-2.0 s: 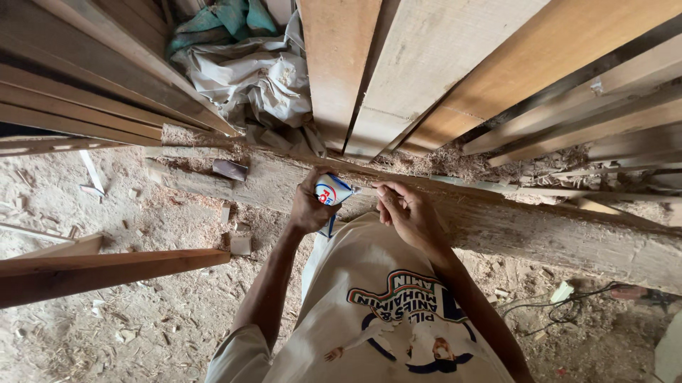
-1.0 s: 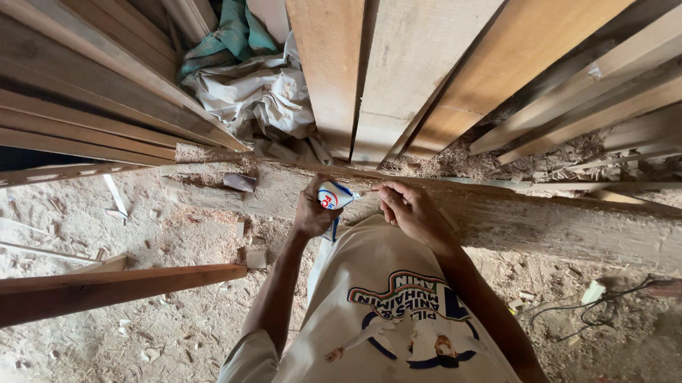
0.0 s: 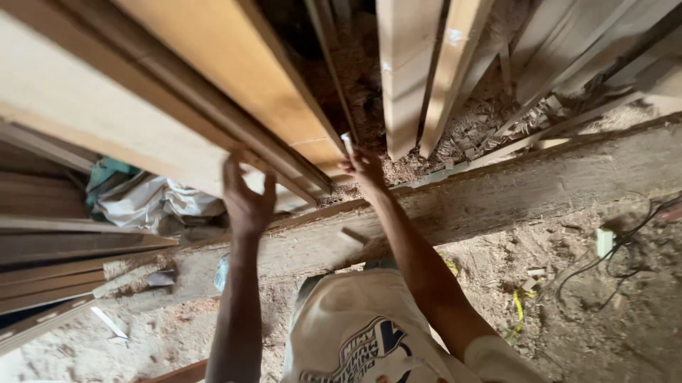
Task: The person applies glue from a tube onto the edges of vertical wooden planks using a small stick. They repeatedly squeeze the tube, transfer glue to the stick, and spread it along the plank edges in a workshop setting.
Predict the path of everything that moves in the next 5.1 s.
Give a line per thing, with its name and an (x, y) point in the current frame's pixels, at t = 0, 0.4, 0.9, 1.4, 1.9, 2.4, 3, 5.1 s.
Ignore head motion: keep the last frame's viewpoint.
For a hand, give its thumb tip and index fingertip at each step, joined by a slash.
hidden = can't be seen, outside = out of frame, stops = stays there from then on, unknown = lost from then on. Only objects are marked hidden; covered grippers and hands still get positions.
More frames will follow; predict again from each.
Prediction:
small wooden glue stick: (350, 148) (338, 139) (342, 136) (348, 137) (342, 140) (350, 140) (339, 137) hidden
orange-toned wooden plank: (250, 74) (241, 57) (230, 52) (221, 55) (228, 59) (232, 52) (231, 49) outside
left hand: (270, 172)/(242, 152) (259, 74)/(158, 65) (267, 77)/(170, 74) (268, 75)/(169, 77) (279, 69)/(177, 69) (282, 72)/(179, 68) (278, 74)/(179, 69) (321, 52)/(306, 21)
right hand: (352, 149)/(345, 150) (342, 144)/(337, 139) (349, 146)/(344, 139) (350, 146)/(342, 135) (349, 146)/(346, 151) (354, 142)/(352, 141) (348, 141)/(344, 143) unknown

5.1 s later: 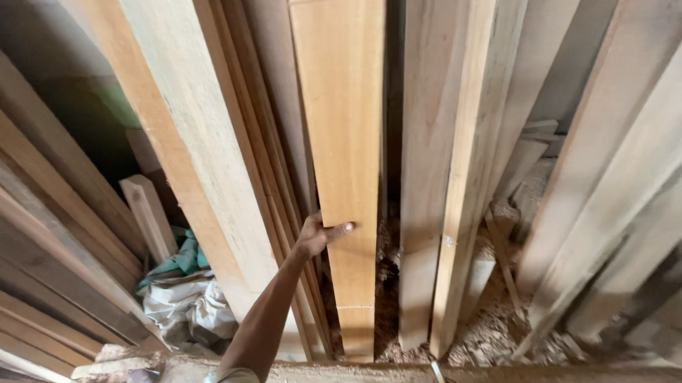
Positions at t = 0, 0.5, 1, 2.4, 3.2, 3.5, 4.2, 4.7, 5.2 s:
white and blue glue pouch: (218, 371) (218, 371) (218, 371) outside (171, 340) (171, 342) (183, 349) (186, 352) (195, 357)
small wooden glue stick: hidden hidden outside (251, 359) (214, 339) (203, 336) (199, 333) (199, 333) (207, 335)
orange-toned wooden plank: (345, 160) (364, 165) (341, 168) (344, 252) stops
left hand: (345, 229)/(345, 216) (373, 182)/(350, 200) (351, 197)/(334, 192) outside (207, 358)/(201, 346) (200, 358)/(195, 343) (201, 355)/(192, 344) (195, 357)/(186, 341) (195, 357)/(188, 340)

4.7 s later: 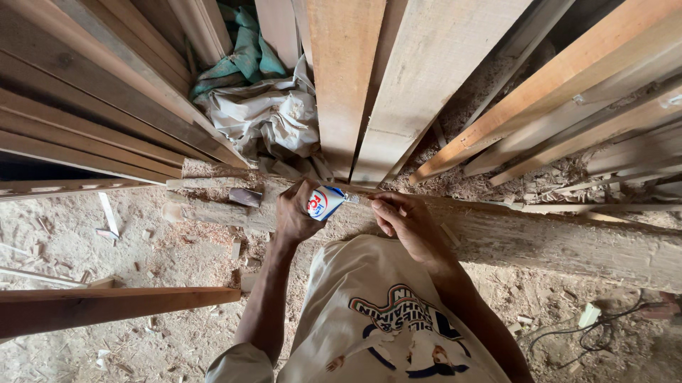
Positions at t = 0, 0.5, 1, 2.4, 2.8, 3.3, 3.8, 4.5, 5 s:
white and blue glue pouch: (325, 202) (332, 201) (344, 204) (461, 267) stops
small wooden glue stick: (361, 199) (367, 198) (376, 197) (677, 169) outside hidden hidden hidden hidden
orange-toned wooden plank: (549, 90) (549, 90) (549, 90) outside outside outside outside outside outside
left hand: (330, 203)/(317, 188) (322, 198)/(314, 184) (329, 199)/(320, 184) outside outside outside outside outside outside
right hand: (375, 204)/(366, 206) (380, 204)/(369, 203) (386, 205)/(375, 204) outside/(669, 178) outside unknown

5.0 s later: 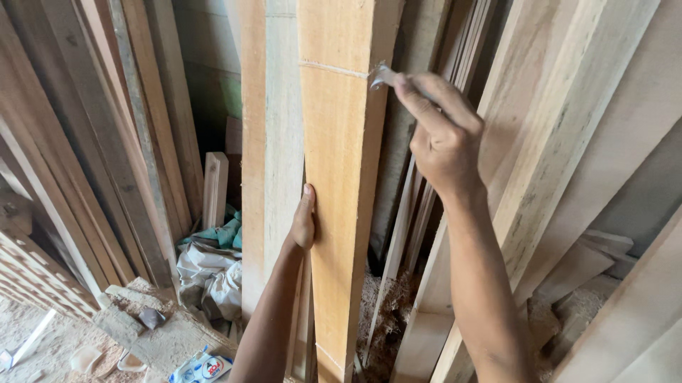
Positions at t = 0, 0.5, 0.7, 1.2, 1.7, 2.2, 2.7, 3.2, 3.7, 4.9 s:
white and blue glue pouch: (202, 368) (202, 368) (202, 368) (202, 368) (202, 368) (202, 368) (202, 368) (202, 368) (232, 368) (235, 307)
small wooden glue stick: (387, 76) (400, 66) (409, 61) (405, 68) (438, 117) (506, 291) (488, 337) outside outside (267, 341)
orange-toned wooden plank: (340, 181) (347, 179) (350, 180) (346, 180) (355, 172) (390, 169) (404, 203) (397, 266) (392, 326) (392, 326)
left hand: (306, 185)/(333, 177) (313, 181)/(343, 184) (314, 180)/(346, 182) (315, 177)/(346, 178) (337, 178)/(349, 178) (400, 157)/(372, 159) (424, 159)/(403, 143) unknown
right hand: (424, 87)/(403, 78) (413, 91)/(409, 70) (408, 90)/(409, 73) (418, 102)/(411, 82) (463, 146)/(449, 125) (503, 312)/(509, 293) (489, 358)/(494, 344) outside outside (277, 344)/(274, 347)

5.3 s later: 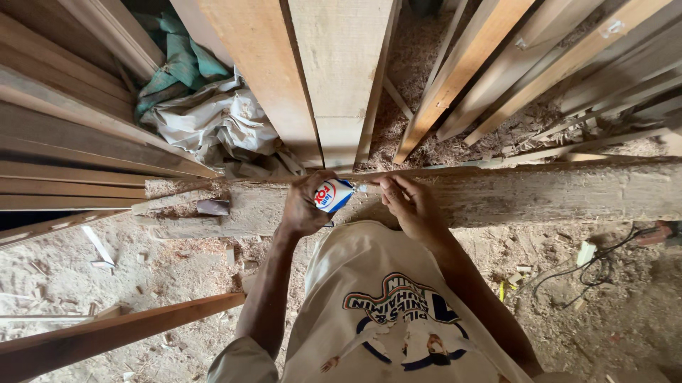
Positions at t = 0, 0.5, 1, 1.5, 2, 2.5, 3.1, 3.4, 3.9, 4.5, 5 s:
white and blue glue pouch: (331, 196) (340, 195) (356, 193) (371, 189) (353, 214) (343, 213) (340, 199) (341, 192) (335, 193) (341, 167) (343, 177)
small wooden glue stick: (370, 189) (372, 189) (376, 187) (391, 181) (438, 124) (438, 99) (439, 95) (442, 104) (442, 95) (379, 142) (359, 168)
left hand: (343, 200)/(337, 176) (328, 198)/(334, 178) (325, 190)/(334, 175) (331, 186)/(338, 173) (326, 219)/(329, 203) (319, 220)/(321, 201) (312, 204)/(315, 185) (310, 199)/(315, 178) (308, 202)/(311, 182) (327, 186)/(322, 160) (335, 184)/(331, 165)
right hand: (385, 185)/(376, 190) (387, 186)/(375, 188) (392, 185)/(379, 190) (411, 178)/(395, 179) (435, 130)/(434, 120) (439, 88)/(442, 85) (440, 86)/(436, 91) (434, 100)/(434, 98) (430, 97)/(440, 93) (391, 146)/(381, 156) (376, 170)/(365, 172)

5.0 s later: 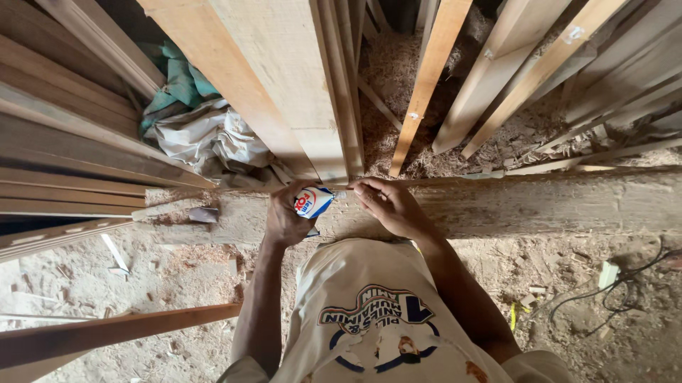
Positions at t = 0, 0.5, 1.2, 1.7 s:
white and blue glue pouch: (312, 202) (321, 203) (323, 198) (330, 196)
small wooden glue stick: (344, 189) (356, 194) (358, 192) (365, 192)
right hand: (360, 193)/(351, 193) (368, 196)/(359, 195) (373, 193)/(364, 191) (380, 192)/(368, 197)

